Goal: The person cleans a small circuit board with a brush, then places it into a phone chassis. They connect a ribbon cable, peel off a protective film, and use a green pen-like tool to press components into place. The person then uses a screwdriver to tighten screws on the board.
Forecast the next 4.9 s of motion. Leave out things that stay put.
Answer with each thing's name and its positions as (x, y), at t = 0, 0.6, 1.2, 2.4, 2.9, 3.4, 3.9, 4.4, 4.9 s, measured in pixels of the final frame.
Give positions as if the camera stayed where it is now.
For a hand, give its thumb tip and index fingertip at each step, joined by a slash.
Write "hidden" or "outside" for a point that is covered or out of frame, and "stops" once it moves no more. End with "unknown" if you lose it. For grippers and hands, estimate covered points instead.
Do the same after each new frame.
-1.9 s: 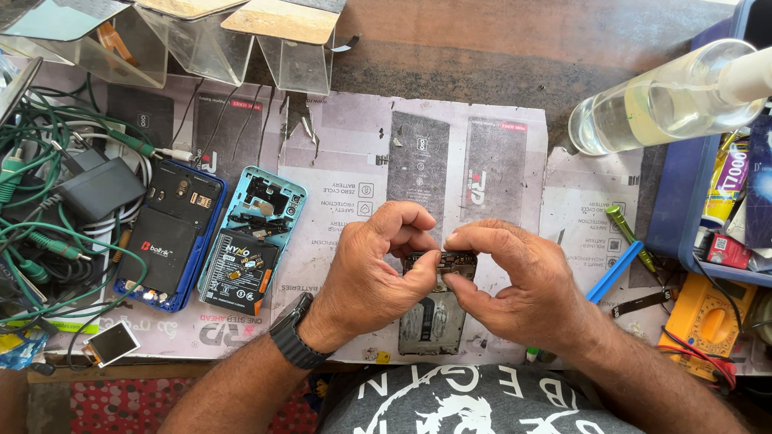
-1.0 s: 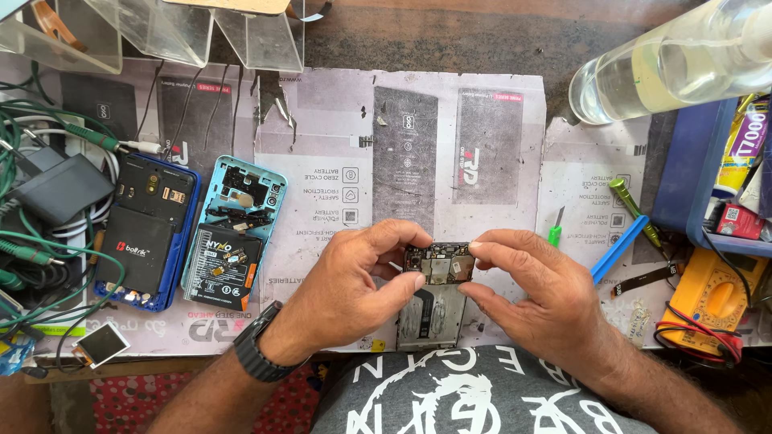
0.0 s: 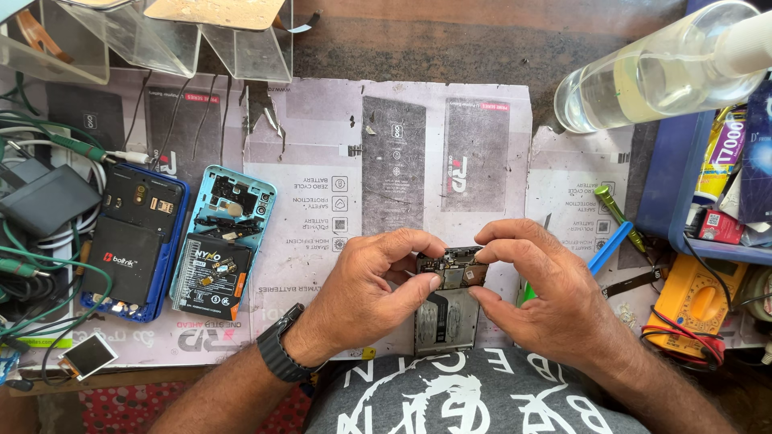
left hand: (431, 282)/(441, 259) (430, 279)/(442, 259) (428, 278)/(441, 259) (430, 269)/(430, 246) (428, 265)/(423, 241) (429, 266)/(422, 239) (428, 269)/(424, 238) (426, 270)/(421, 241) (435, 268)/(437, 266)
right hand: (477, 295)/(485, 256) (458, 290)/(458, 260) (457, 288)/(453, 253) (454, 286)/(446, 255) (461, 278)/(446, 254) (463, 271)/(453, 247) (450, 267)/(448, 258) (463, 270)/(450, 253) (464, 272)/(456, 261)

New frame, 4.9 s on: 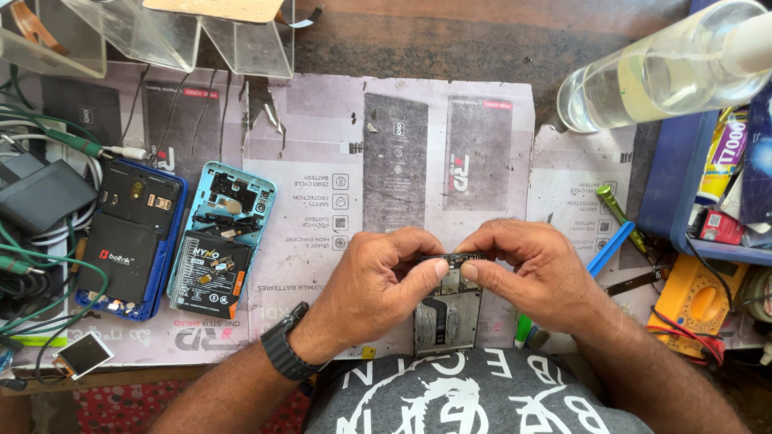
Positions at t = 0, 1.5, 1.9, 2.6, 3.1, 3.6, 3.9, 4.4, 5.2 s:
phone chassis with black ribbon cable: (446, 313) (439, 304) (436, 304) (462, 285) (457, 284) (452, 286) (452, 286) (446, 285) (441, 287)
small phone circuit board: (454, 274) (439, 249) (435, 248) (470, 231) (466, 229) (462, 234) (462, 234) (458, 235) (453, 236)
left hand: (441, 268)/(442, 267) (426, 252)/(432, 246) (422, 250)/(428, 245) (402, 245)/(435, 238) (415, 245)/(434, 238) (420, 250)/(436, 239) (420, 249)/(434, 239) (417, 249)/(428, 245) (414, 247)/(422, 248)
right hand: (469, 273)/(461, 262) (459, 253)/(443, 241) (495, 261)/(454, 233) (490, 249)/(472, 219) (486, 249)/(473, 222) (480, 256)/(470, 227) (478, 257)/(469, 230) (471, 261)/(466, 237) (467, 263)/(461, 236)

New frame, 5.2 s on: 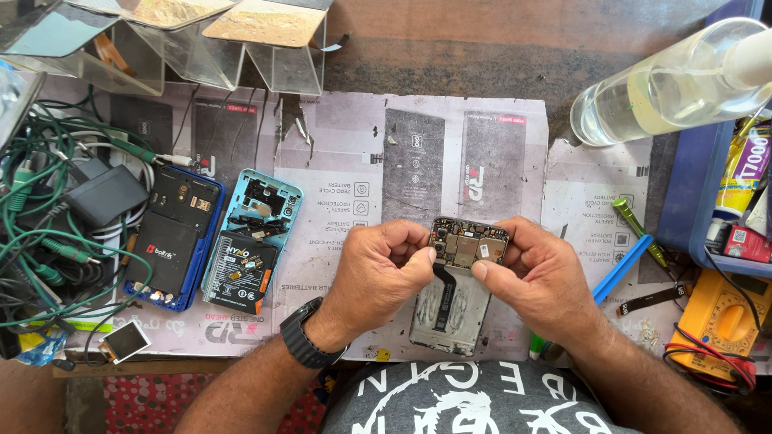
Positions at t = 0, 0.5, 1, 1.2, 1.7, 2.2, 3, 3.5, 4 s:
left hand: (429, 253)/(438, 254) (429, 258)/(439, 254) (430, 257)/(441, 252) (430, 261)/(442, 247) (440, 263)/(446, 251) (440, 266)/(448, 253) (440, 262)/(443, 254) (438, 262)/(446, 247) (428, 255)/(438, 239)
right hand: (481, 271)/(476, 245) (483, 269)/(477, 243) (483, 270)/(478, 244) (483, 269)/(479, 243) (465, 266)/(474, 234) (462, 266)/(473, 236) (454, 260)/(470, 234) (463, 268)/(463, 226) (503, 260)/(476, 222)

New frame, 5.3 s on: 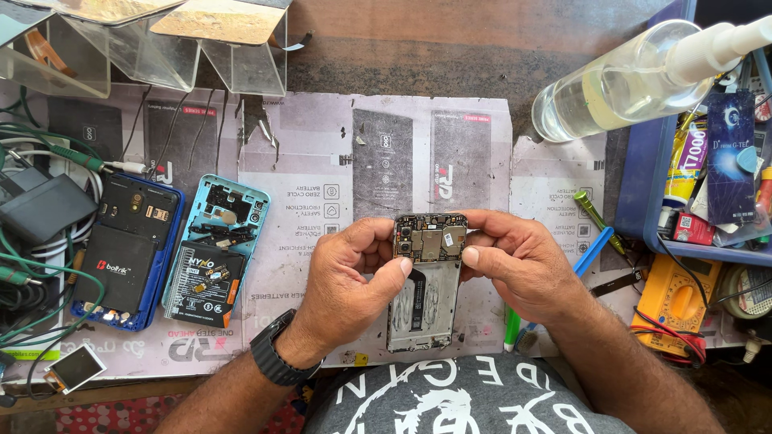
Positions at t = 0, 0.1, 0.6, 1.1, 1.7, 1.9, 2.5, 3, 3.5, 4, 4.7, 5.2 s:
phone chassis with black ribbon cable: (426, 289) (427, 289) (426, 288) (425, 289) (424, 291) (423, 289) (422, 285) (422, 284) (421, 283) (469, 260) (387, 267) (391, 271)
small phone circuit board: (431, 239) (430, 238) (430, 240) (429, 240) (428, 236) (426, 234) (425, 232) (426, 232) (424, 231) (478, 243) (392, 217) (397, 221)
left hand: (404, 263)/(412, 241) (404, 264)/(412, 242) (403, 265)/(408, 239) (400, 264)/(407, 240) (400, 255)/(406, 235) (399, 253)/(405, 233) (399, 252)/(404, 232) (399, 249)/(404, 230) (399, 251)/(404, 231) (439, 291)/(447, 253) (371, 237)/(373, 219) (375, 243)/(376, 226)
right hand: (474, 256)/(447, 222) (473, 254)/(447, 223) (477, 254)/(446, 227) (483, 257)/(449, 230) (480, 260)/(446, 222) (477, 259)/(442, 222) (474, 256)/(441, 221) (473, 254)/(441, 223) (472, 253)/(439, 221) (519, 199)/(435, 217) (590, 199)/(463, 204) (486, 263)/(475, 223)

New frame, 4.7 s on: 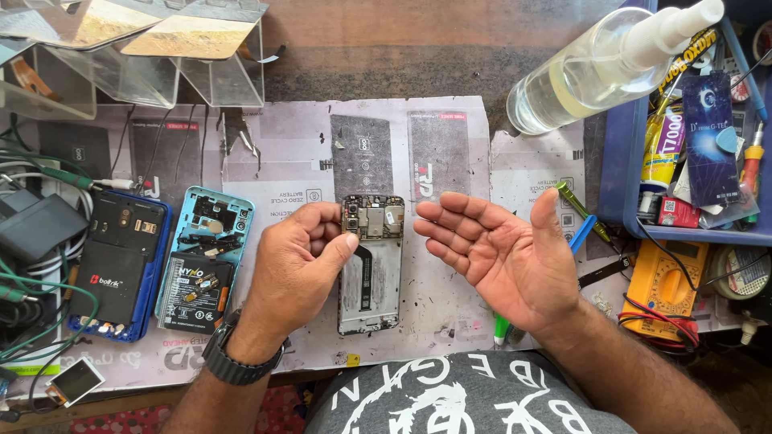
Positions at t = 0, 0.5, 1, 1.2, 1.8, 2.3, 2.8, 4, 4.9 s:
phone chassis with black ribbon cable: (370, 266) (370, 261) (367, 250) (368, 244) (375, 262) (369, 268) (368, 268) (371, 248) (363, 254)
small phone circuit board: (373, 217) (378, 221) (377, 219) (379, 217) (390, 222) (391, 225) (390, 226) (386, 219) (385, 220)
left hand: (353, 238)/(355, 221) (358, 243)/(359, 227) (358, 241)/(359, 223) (357, 239)/(360, 220) (358, 243)/(368, 225) stops
right hand: (560, 190)/(442, 202) (464, 258)/(455, 220) (477, 263)/(473, 252) (475, 245)/(473, 229) (440, 284)/(441, 246) (434, 288)/(421, 250) (433, 284)/(428, 254) (488, 246)/(493, 227) (455, 265)/(466, 261)

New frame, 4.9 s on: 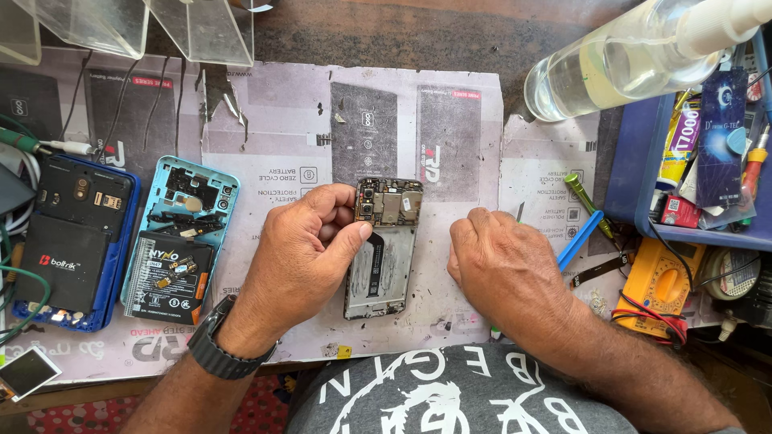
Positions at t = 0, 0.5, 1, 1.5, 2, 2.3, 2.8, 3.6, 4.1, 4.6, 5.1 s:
phone chassis with black ribbon cable: (384, 251) (357, 231) stops
tiny gold-colored component: hidden (463, 230) (415, 239) hidden hidden hidden hidden hidden (418, 250) (415, 260) (408, 262)
left hand: (364, 228)/(368, 206) (365, 214)/(353, 191) (414, 259)/(407, 243) (398, 259)/(395, 252) (400, 255)/(393, 256) (405, 259)/(404, 250) (406, 263)/(423, 234) (415, 276)/(430, 252) (413, 261)/(404, 244) (405, 266)/(407, 263) (398, 265)/(397, 268)
right hand: (457, 251)/(469, 247) (480, 225)/(477, 243) (436, 233)/(427, 251) (426, 244)/(417, 254) (425, 253)/(412, 255) (429, 251)/(424, 257) (449, 233)/(436, 241) (454, 237)/(441, 256) (440, 245)/(429, 245) (415, 262)/(428, 254) (409, 267)/(419, 252)

